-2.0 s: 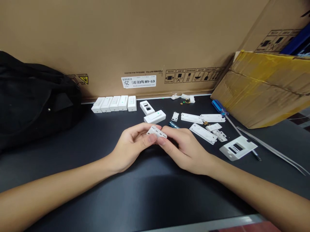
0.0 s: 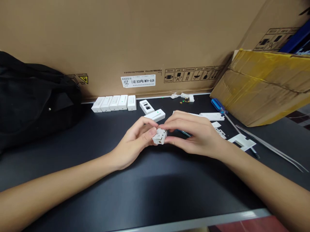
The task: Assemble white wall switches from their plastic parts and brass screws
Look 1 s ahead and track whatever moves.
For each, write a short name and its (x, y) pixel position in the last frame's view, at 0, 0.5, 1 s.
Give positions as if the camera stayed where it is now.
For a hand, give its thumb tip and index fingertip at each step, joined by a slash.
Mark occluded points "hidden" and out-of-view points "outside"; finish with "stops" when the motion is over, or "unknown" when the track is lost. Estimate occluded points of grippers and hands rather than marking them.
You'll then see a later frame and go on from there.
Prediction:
left hand: (156, 129)/(157, 128) (160, 142)/(159, 130) (160, 141)/(162, 132)
right hand: (164, 139)/(159, 132) (160, 137)/(159, 131) (162, 136)/(164, 137)

